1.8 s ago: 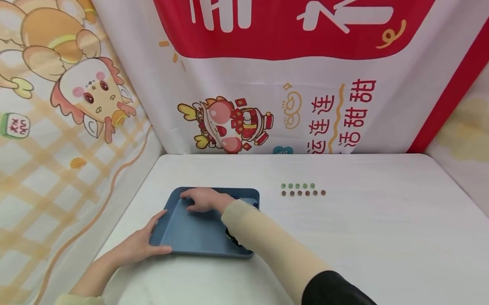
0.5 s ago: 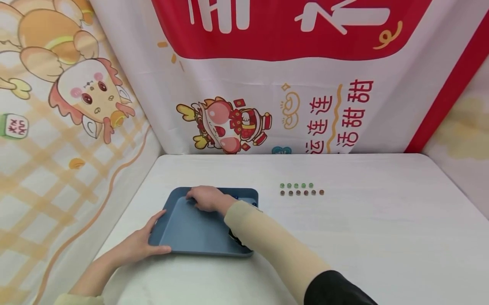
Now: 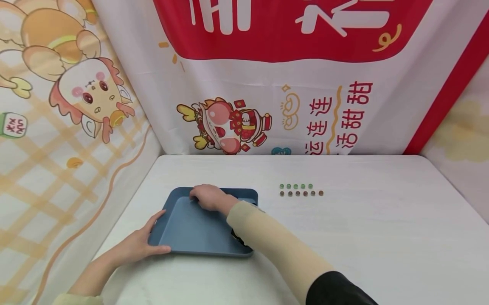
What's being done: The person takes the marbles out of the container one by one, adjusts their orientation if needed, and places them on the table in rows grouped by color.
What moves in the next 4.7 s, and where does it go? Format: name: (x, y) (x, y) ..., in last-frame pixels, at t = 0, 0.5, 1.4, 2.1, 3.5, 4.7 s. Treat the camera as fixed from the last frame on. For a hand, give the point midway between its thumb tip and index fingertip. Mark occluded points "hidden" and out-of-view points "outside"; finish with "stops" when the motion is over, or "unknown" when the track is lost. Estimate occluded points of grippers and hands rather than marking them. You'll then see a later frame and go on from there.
reddish-brown marble: (193, 200) (197, 203) (207, 199) (246, 192) (330, 191) (329, 193)
right hand: (191, 200) (193, 205) (202, 200) (241, 194) (327, 191) (325, 193)

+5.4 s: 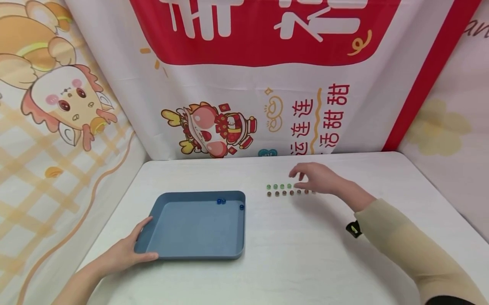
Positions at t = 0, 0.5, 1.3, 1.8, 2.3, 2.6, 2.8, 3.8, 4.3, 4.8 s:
blue marble: (241, 207) (241, 207) hidden hidden (236, 209) (236, 210) (234, 210) (251, 189) (263, 191) (272, 199)
right hand: (288, 183) (251, 193) (227, 206) (232, 208) (232, 211) (233, 212) (231, 212) (245, 190) (258, 192) (267, 199)

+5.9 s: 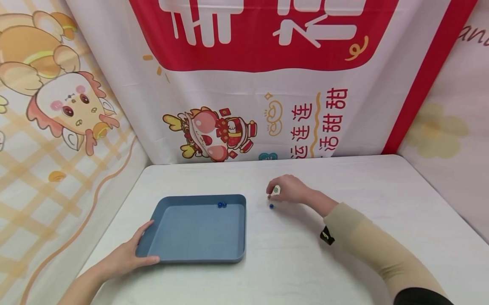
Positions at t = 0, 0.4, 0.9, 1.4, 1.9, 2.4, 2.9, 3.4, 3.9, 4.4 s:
blue marble: (225, 205) (225, 205) (225, 205) (225, 205) (226, 206) (227, 207) (227, 208) (235, 205) (262, 204) (283, 201)
right hand: (265, 197) (252, 189) (227, 201) (219, 207) (220, 210) (222, 212) (222, 211) (231, 207) (256, 204) (277, 202)

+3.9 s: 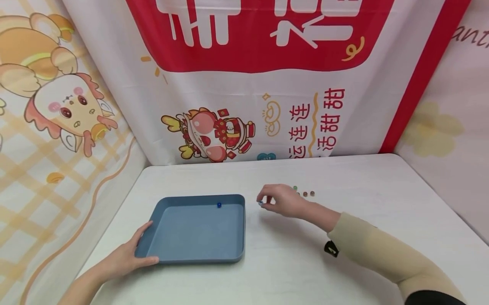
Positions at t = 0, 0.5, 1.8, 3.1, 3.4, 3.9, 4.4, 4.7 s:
blue marble: (261, 203) (281, 200) (277, 205) hidden (278, 205) stops
right hand: (255, 204) (275, 202) (272, 204) (219, 207) (213, 211) (215, 212) (218, 215) (217, 215)

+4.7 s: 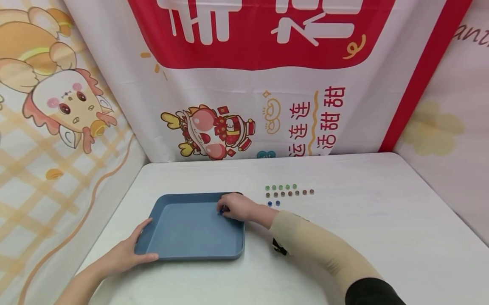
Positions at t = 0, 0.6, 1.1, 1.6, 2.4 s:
blue marble: (222, 212) (232, 207) (258, 201) (280, 196) (285, 201)
right hand: (217, 213) (228, 209) (253, 203) (275, 198) (280, 201)

